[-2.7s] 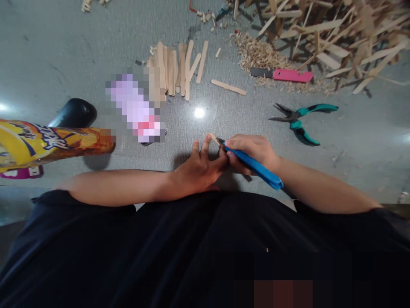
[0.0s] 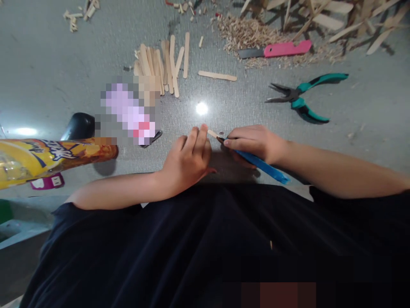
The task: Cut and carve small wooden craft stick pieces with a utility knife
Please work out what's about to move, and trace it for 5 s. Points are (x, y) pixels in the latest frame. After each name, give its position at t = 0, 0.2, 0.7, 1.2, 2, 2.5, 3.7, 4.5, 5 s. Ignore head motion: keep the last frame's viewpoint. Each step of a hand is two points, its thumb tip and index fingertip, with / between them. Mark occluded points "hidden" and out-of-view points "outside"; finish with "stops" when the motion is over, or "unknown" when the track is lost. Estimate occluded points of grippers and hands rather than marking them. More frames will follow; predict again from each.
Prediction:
left hand: (211, 167)/(210, 136) (215, 181)/(225, 142) (220, 186)/(231, 140) (219, 186)/(231, 140) (221, 186)/(229, 142) (221, 186)/(228, 142) (218, 187)/(224, 144) (218, 187)/(223, 147) (218, 186)/(226, 143)

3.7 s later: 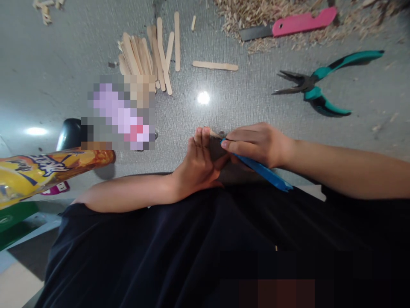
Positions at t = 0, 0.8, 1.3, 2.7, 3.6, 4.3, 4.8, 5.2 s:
blue utility knife: (256, 166) (258, 167) (258, 166) (267, 136) (275, 145) (267, 145) stops
small wooden craft stick piece: (217, 135) (217, 136) (216, 135) (211, 137) (213, 143) stops
left hand: (220, 186)/(225, 143) (220, 187)/(224, 145) (220, 185)/(228, 141) (225, 178)/(219, 136) (218, 150)/(213, 127) (219, 149)/(216, 128) (220, 147)/(217, 129) (223, 146)/(219, 131)
right hand: (231, 154)/(223, 151) (232, 156)/(226, 155) (233, 155)/(226, 156) (235, 137)/(230, 123) (238, 148)/(238, 137) (233, 149)/(224, 139) (234, 152)/(224, 149) (236, 150)/(224, 147)

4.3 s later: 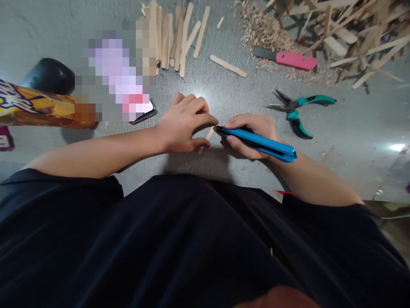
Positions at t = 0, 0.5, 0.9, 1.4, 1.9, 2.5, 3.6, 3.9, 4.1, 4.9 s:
blue utility knife: (258, 142) (257, 145) (258, 144) (259, 144) (258, 146) (248, 155) (248, 153) (244, 155) stops
small wooden craft stick piece: (208, 138) (208, 138) (208, 138) (209, 139) (209, 138) (210, 136) (215, 132) stops
left hand: (212, 142)/(213, 124) (214, 141)/(214, 125) (217, 140)/(215, 127) (214, 141)/(212, 128) (214, 140)/(213, 126) (217, 140)/(212, 126) (204, 158)/(219, 140) stops
right hand: (227, 143)/(224, 129) (229, 145)/(222, 138) (230, 144)/(222, 136) (230, 144)/(222, 137) (230, 145)/(222, 138) (222, 147)/(225, 139) (221, 145)/(226, 134) (221, 144)/(224, 136) stops

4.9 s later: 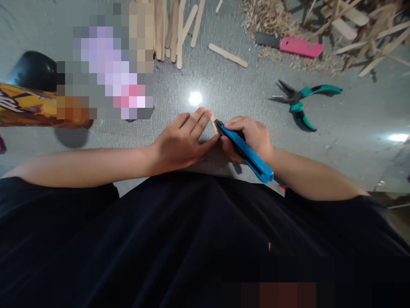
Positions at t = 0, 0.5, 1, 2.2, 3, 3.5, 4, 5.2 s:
blue utility knife: (245, 151) (241, 156) (233, 161) (247, 158) (247, 156) (250, 152) (254, 146) (246, 160)
left hand: (206, 156)/(219, 133) (208, 167)/(219, 135) (207, 167)/(218, 136) (205, 168)/(221, 136) (215, 146)/(209, 120) (208, 144)/(216, 120) (206, 141)/(218, 120) (214, 142)/(213, 122)
right hand: (222, 139)/(225, 132) (219, 138)/(218, 137) (219, 141)/(218, 145) (223, 142)/(226, 137) (224, 143)/(222, 140) unknown

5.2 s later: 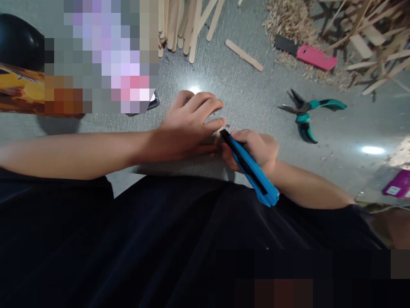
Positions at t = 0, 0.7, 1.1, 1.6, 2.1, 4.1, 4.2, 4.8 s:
blue utility knife: (251, 168) (232, 173) (250, 170) (257, 166) (260, 164) hidden (265, 156) (274, 135)

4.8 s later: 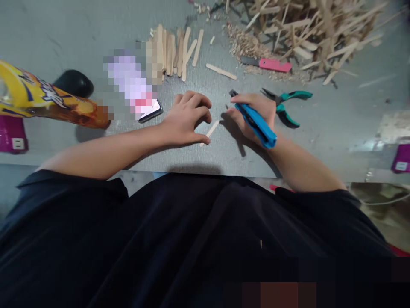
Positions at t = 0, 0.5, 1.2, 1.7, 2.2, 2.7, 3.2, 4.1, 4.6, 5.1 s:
blue utility knife: (255, 121) (241, 101) (244, 117) (226, 121) (226, 121) (225, 121) (224, 125) (230, 119) (228, 121) (226, 130)
small wooden craft stick piece: (210, 132) (211, 119) (213, 95) (212, 91) (214, 90) (215, 89) (214, 93) (218, 89) (216, 90) (213, 96)
left hand: (210, 143)/(208, 125) (207, 130)/(207, 132) (217, 86)/(217, 99) (216, 83)/(209, 103) (211, 89)/(207, 100) (214, 90)/(208, 100) (212, 94)/(207, 103) (221, 87)/(209, 103) (217, 90)/(209, 102) (215, 95)/(205, 107)
right hand: (230, 112)/(231, 103) (243, 98)/(243, 86) (250, 85)/(241, 98) (213, 93)/(214, 102) (214, 97)/(211, 101) (213, 92)/(217, 104) (213, 100)/(216, 108) (212, 97)/(215, 109) (213, 97)/(216, 107) (210, 104)/(217, 110)

